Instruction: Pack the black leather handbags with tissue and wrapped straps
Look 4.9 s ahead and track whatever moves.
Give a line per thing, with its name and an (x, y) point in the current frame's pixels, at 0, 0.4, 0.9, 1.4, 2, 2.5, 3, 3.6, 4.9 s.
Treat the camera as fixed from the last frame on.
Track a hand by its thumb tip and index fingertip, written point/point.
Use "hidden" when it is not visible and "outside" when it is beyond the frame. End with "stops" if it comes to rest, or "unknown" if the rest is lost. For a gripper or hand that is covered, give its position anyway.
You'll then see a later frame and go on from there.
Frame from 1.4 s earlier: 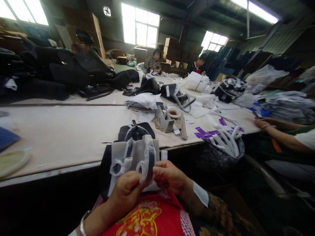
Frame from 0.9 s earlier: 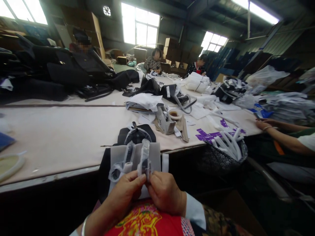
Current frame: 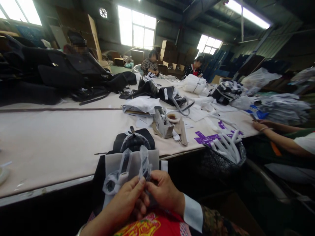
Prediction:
folded strap in white foam sleeve: (164, 167) (164, 167) (164, 167) (164, 167) (164, 167) (164, 183) (166, 186) (137, 227) (159, 194)
left hand: (147, 178)/(150, 185) (149, 174)/(146, 185) (150, 179)/(149, 189) (147, 185)/(148, 183) (148, 183)/(149, 191) (147, 183)/(145, 193) (145, 173)/(144, 181) (141, 165)/(140, 171) (143, 155)/(143, 158)
right hand: (144, 183)/(148, 190) (148, 190)/(145, 191) (140, 168)/(144, 174) (142, 170)/(147, 172) (143, 165)/(149, 171) (157, 156)/(158, 162) (164, 191)/(163, 191) (149, 221)/(148, 223) (163, 203)/(161, 203)

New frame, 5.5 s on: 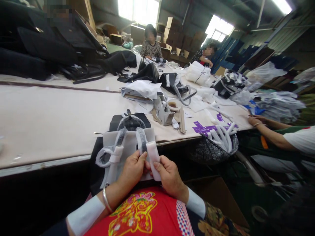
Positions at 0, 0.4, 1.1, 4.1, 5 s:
folded strap in white foam sleeve: (154, 160) (147, 158) (147, 160) hidden hidden
right hand: (154, 163)/(153, 168) (147, 158)/(147, 164) (146, 161)/(146, 170) (185, 132)/(182, 126) (188, 127)/(186, 127)

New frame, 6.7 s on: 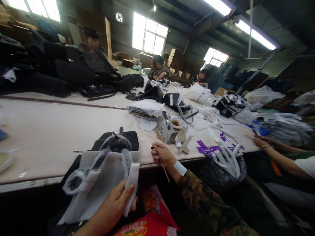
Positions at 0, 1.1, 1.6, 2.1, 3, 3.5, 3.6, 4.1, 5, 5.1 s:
black leather handbag with white padding and wrapped straps: (102, 174) (105, 172) (105, 174) (109, 173) (109, 171) (101, 177) (94, 182) (89, 184) stops
folded strap in white foam sleeve: (131, 186) (130, 184) (129, 186) (125, 186) (123, 189) (127, 190) (126, 191) (121, 192) (123, 193) (124, 193)
beige paper strip: (163, 167) (162, 172) (159, 180) (157, 197) (154, 202) (147, 205) (145, 205) (135, 209) (132, 206) (133, 203)
left hand: (136, 183)/(135, 195) (134, 183)/(134, 195) (134, 183)/(133, 194) (128, 185)/(131, 198) (124, 188)/(130, 199) (129, 189)/(130, 199) (128, 191)/(129, 201) (122, 192)/(125, 205) (124, 193)/(120, 222) (124, 194)/(123, 218)
right hand: (152, 149)/(152, 146) (151, 152)/(152, 149) (150, 161)/(147, 157) (147, 185)/(146, 186) (144, 186)/(144, 191) (133, 184)/(131, 187) (129, 182)/(125, 189) (115, 199)/(112, 193) (125, 198)/(125, 192) (133, 196)/(133, 197)

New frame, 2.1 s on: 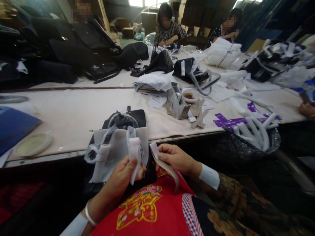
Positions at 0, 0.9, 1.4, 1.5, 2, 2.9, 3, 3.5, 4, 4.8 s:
black leather handbag with white padding and wrapped straps: (118, 147) (119, 146) (112, 150) (107, 154) (103, 156) (103, 156) (105, 154) (104, 154) (96, 160) (95, 159)
folded strap in white foam sleeve: (135, 157) (133, 160) (137, 161) (137, 161) (131, 162) (134, 163) (135, 163) (134, 161) (125, 168) (119, 175)
beige paper strip: (166, 168) (164, 171) (157, 173) (155, 174) (145, 177) (143, 173) (144, 171) (147, 168) (141, 175) (134, 179)
left hand: (137, 157)/(142, 167) (134, 159)/(141, 168) (138, 161)/(142, 168) (137, 162)/(140, 169) (131, 163)/(137, 172) (134, 164)/(135, 184) (134, 164)/(137, 181) (132, 162)/(137, 173) (129, 165)/(131, 181) (124, 170)/(130, 177)
right hand: (155, 158)/(155, 158) (154, 158)/(154, 162) (143, 156)/(142, 158) (139, 155)/(136, 160) (125, 168)/(125, 163) (135, 168)/(135, 162) (143, 166)/(144, 167) (147, 188)/(137, 162) (129, 164)/(117, 162) (124, 170)/(114, 169)

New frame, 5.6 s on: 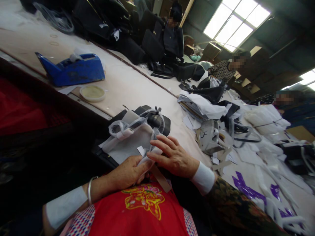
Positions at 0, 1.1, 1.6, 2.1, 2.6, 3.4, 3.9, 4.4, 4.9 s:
black leather handbag with white padding and wrapped straps: (135, 136) (129, 139) (129, 140) (127, 139) stops
folded strap in white foam sleeve: (149, 159) (142, 166) (146, 163) (145, 163) (142, 163) (142, 163) (143, 162) (142, 164) (143, 165)
beige paper strip: (160, 177) (142, 156) (140, 161) (141, 158) (141, 157) (141, 159) (141, 159) hidden hidden
left hand: (154, 161)/(149, 174) (149, 173)/(150, 172) (151, 165)/(144, 181) (150, 162)/(143, 178) (150, 164)/(144, 181) (151, 164)/(140, 183) (151, 164)/(141, 181) (150, 161)/(138, 181) (151, 163)/(145, 177)
right hand: (158, 163)/(149, 157) (140, 161)/(141, 164) (149, 175)/(140, 155) (148, 165)/(145, 157) (138, 158)/(146, 160) (140, 155)/(140, 156) (138, 157)/(134, 153) (141, 159)/(143, 158) (141, 159)/(144, 159)

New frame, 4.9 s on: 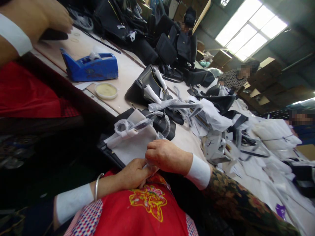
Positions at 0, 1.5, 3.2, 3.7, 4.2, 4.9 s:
black leather handbag with white padding and wrapped straps: (136, 140) (141, 139) hidden (148, 141) (143, 142) (148, 142)
folded strap in white foam sleeve: (150, 167) (152, 166) hidden (168, 163) (166, 163) (165, 164)
left hand: (159, 166)/(151, 180) (158, 163)/(154, 174) unknown
right hand: (149, 161)/(151, 161) (157, 171)/(155, 159) (229, 163)/(226, 168) (166, 168)/(164, 177) (163, 164)/(167, 177) (168, 171)/(165, 174)

